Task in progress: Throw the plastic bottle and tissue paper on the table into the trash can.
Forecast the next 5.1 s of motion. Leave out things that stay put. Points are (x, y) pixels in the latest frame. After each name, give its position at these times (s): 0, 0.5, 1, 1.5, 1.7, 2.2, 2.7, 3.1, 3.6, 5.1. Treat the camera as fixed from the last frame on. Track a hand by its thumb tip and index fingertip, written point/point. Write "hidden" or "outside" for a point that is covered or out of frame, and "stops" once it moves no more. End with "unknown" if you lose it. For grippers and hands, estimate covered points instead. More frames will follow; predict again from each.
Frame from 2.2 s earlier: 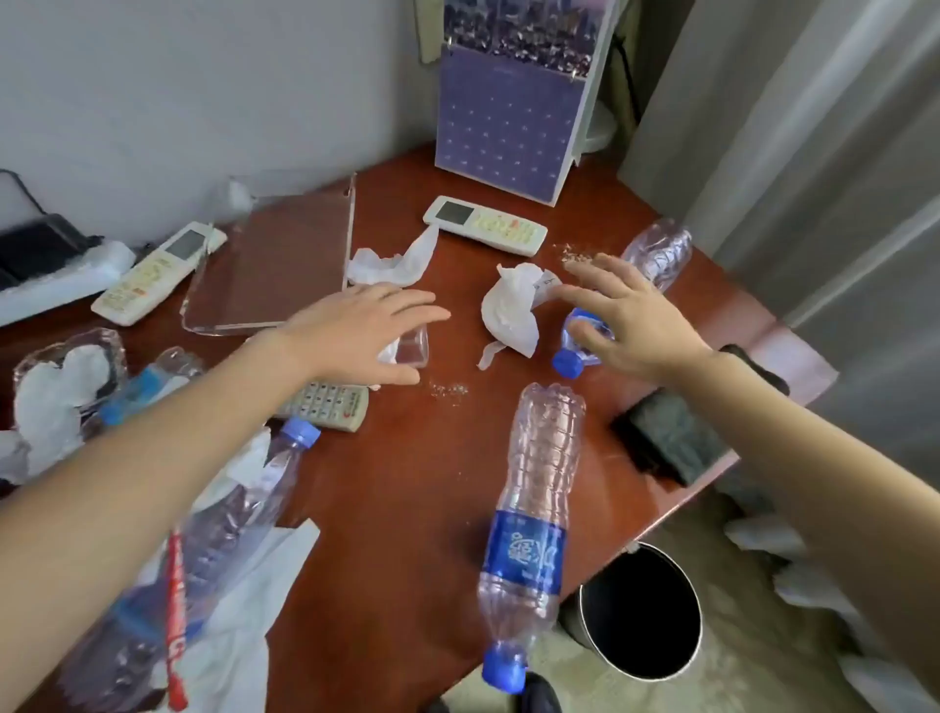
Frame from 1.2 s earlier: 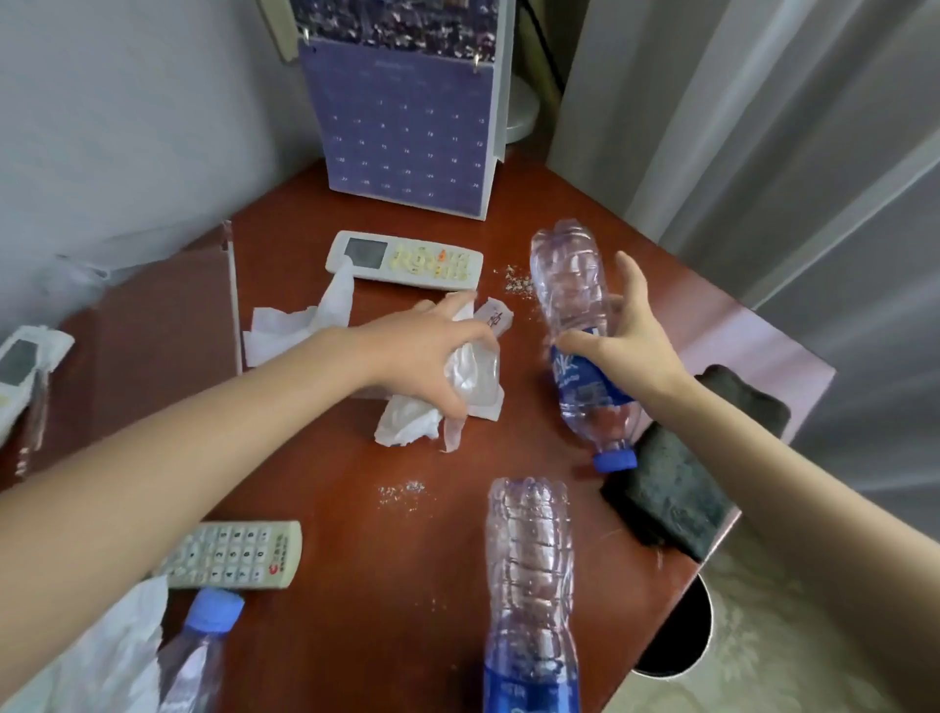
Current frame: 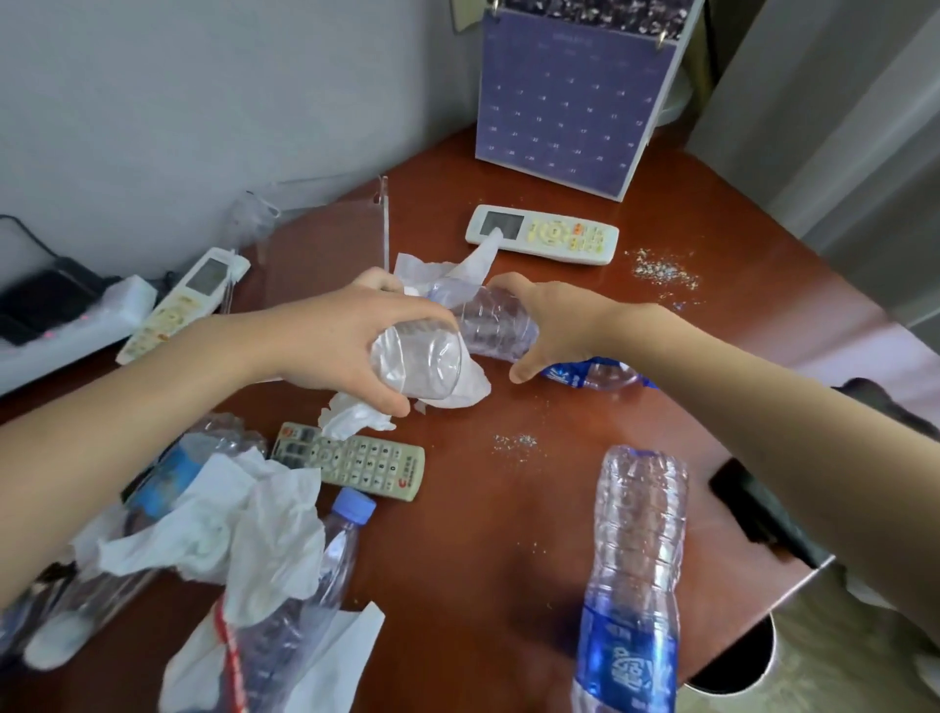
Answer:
clear bottle with crumpled tissue: (416, 363) (483, 355) outside outside (797, 634) (677, 597) (694, 581) (658, 606) stops
blue-label water bottle: (529, 338) (650, 295) outside outside (915, 617) (725, 583) (724, 607) stops
blue-label water bottle: (634, 588) (634, 588) (634, 588) (634, 588) (634, 588) hidden hidden hidden hidden (472, 444)
left hand: (416, 415)/(470, 329) (496, 444)/(566, 328) outside outside outside/(935, 691) (724, 664)/(734, 618) (753, 676)/(757, 623) (710, 642)/(700, 592) outside/(760, 696) (375, 569)/(342, 472)
right hand: (508, 380)/(486, 284) (619, 340)/(629, 228) outside outside (929, 678)/(913, 593) (727, 619)/(722, 570) (736, 606)/(723, 588) (743, 591)/(727, 581) (831, 704)/(812, 681) (497, 508)/(471, 399)

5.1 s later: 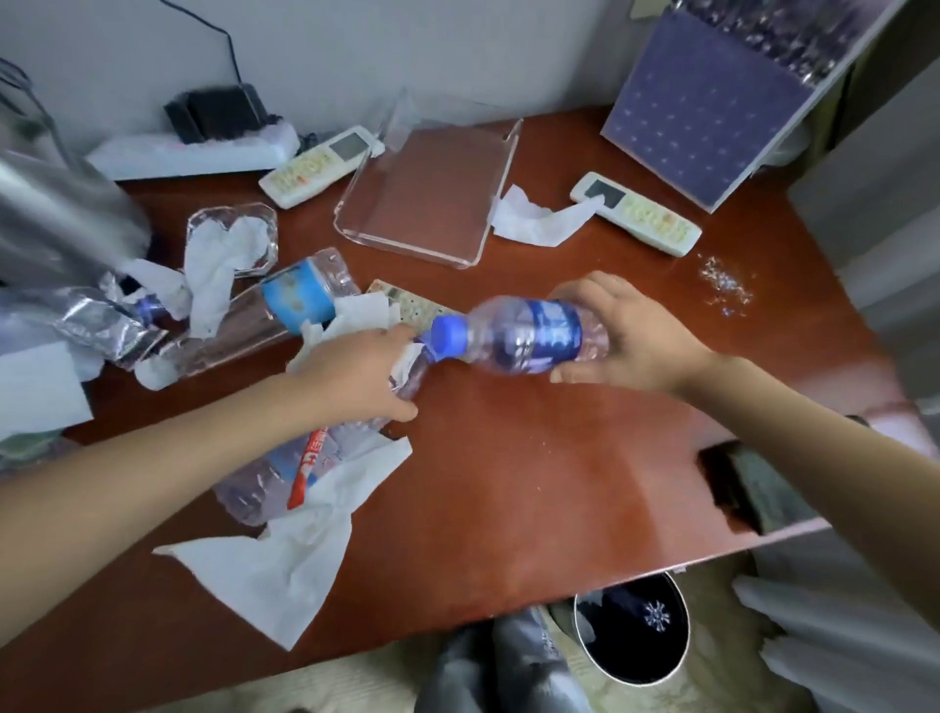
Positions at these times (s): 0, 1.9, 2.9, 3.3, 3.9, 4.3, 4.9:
blue-label water bottle: (536, 334) (869, 456) (794, 667) (680, 621) (615, 631) stops
blue-capped bottle with red wrapper and tissue: (316, 434) (602, 560) (639, 678) (584, 628) (589, 636) (618, 618) (608, 625)
left hand: (419, 407)/(416, 329) (752, 660)/(768, 505) (696, 707)/(717, 638) (619, 652)/(642, 600) (622, 659)/(638, 605) (657, 623)/(675, 585) (625, 624)/(626, 604)
right hand: (547, 374)/(547, 302) (825, 514)/(847, 400) (787, 711)/(778, 625) (671, 641)/(674, 591) (636, 631)/(627, 611) (695, 618)/(684, 614) (658, 616)/(652, 608)

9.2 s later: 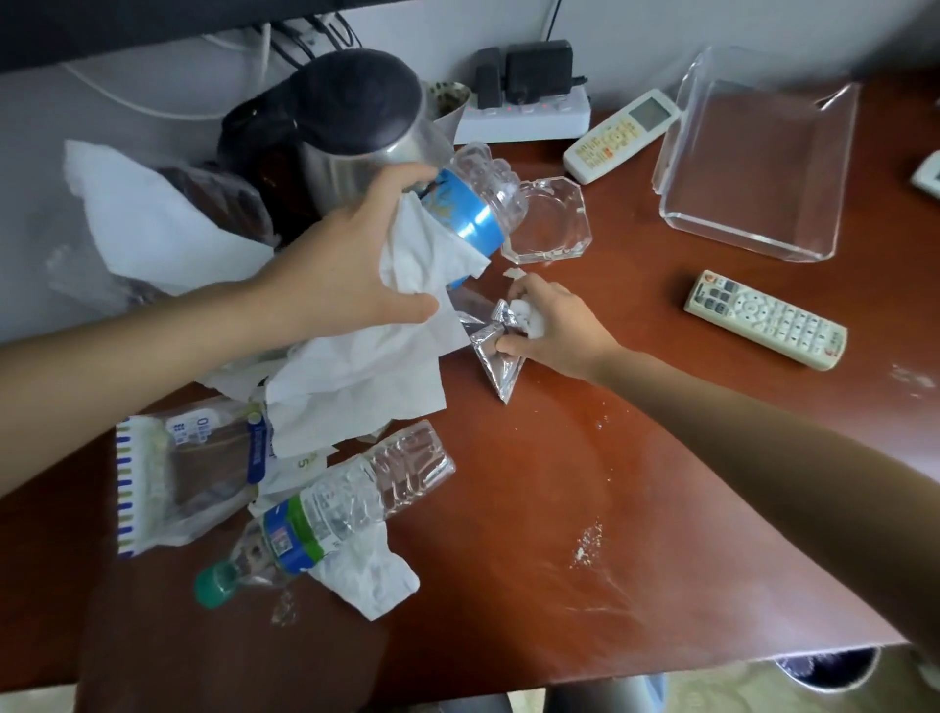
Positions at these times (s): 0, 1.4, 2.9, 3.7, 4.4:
bottle with light blue label: (455, 221) outside outside (904, 633) (804, 593)
large white tissue: (411, 294) outside (903, 679) (859, 660) (758, 603)
silver foil wrapper with tissue scraps: (502, 341) outside outside (849, 653) hidden
capless purple-tinted bottle: hidden hidden (896, 664) (835, 625) (832, 666)
left hand: (438, 305)/(433, 173) outside (915, 672)/outside (873, 650)/(913, 613) (770, 616)/(798, 569)
right hand: (493, 345)/(506, 304) outside outside (838, 622)/(832, 598) (900, 626)/(898, 632)

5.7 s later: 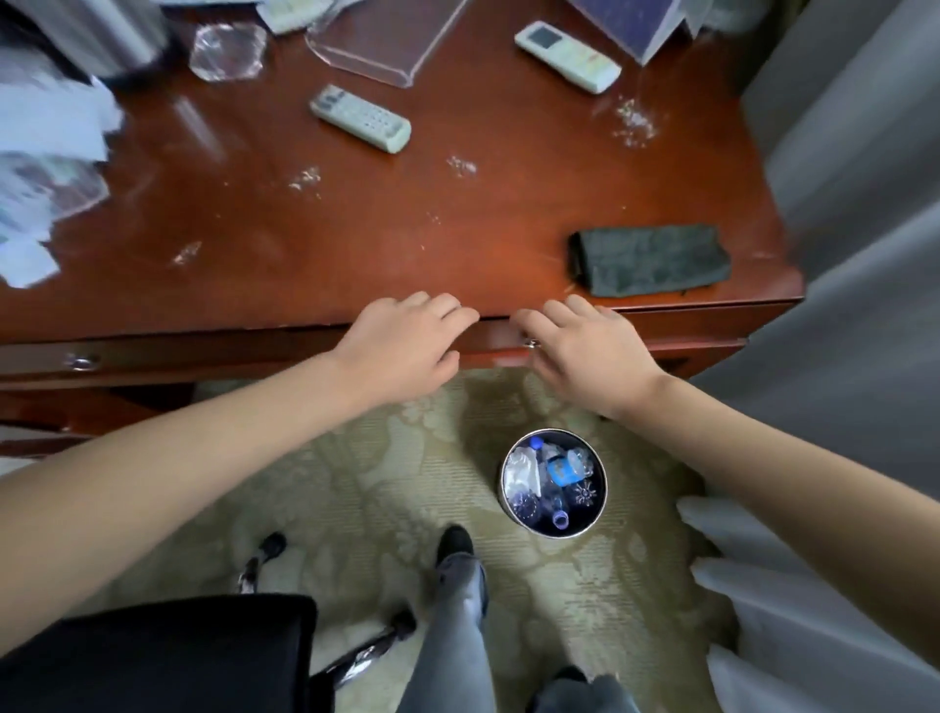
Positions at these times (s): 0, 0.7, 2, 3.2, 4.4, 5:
white tissue sheet: (51, 121) (51, 121) (119, 120) (155, 115) (124, 86) (35, 197)
crumpled clear plastic bag with tissues: hidden outside outside outside (22, 141) outside
green-capped water bottle: (44, 198) (44, 198) (44, 198) (44, 198) (44, 198) (30, 239)
green and white packets: hidden hidden outside (1, 64) outside outside
left hand: (459, 342)/(478, 299) (272, 169)/(293, 143) (20, 122)/(54, 107) outside (18, 149)/(28, 114) outside
right hand: (536, 349)/(525, 322) (371, 173)/(372, 159) (118, 122)/(130, 117) (110, 135)/(150, 97) (103, 36)/(122, 67) (15, 217)/(33, 189)

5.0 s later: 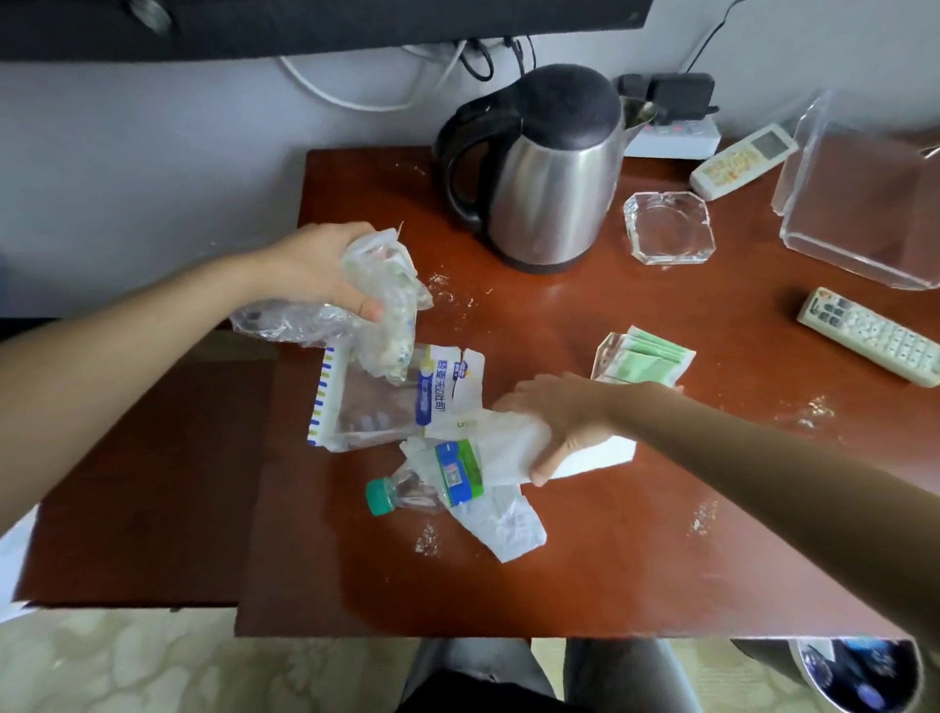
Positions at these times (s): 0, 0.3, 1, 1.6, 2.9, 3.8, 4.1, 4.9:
white tissue sheet: (529, 445) (600, 441) (517, 392) (532, 343) outside outside outside (877, 659)
crumpled clear plastic bag with tissues: (360, 301) (366, 294) (386, 317) (366, 331) outside outside outside (904, 630)
clear snack package with blue print: (397, 394) (397, 394) (397, 394) (469, 322) outside outside outside (874, 685)
green-capped water bottle: (470, 468) (540, 452) (576, 426) (576, 426) (576, 426) hidden hidden hidden
left hand: (394, 322)/(379, 274) (403, 311)/(380, 263) (421, 342)/(412, 286) (392, 337)/(395, 283) outside outside outside (902, 616)/(887, 606)
right hand: (529, 483)/(489, 415) (594, 475)/(558, 422) (485, 387)/(477, 331) (500, 345)/(512, 321) outside outside outside (859, 652)/(862, 638)

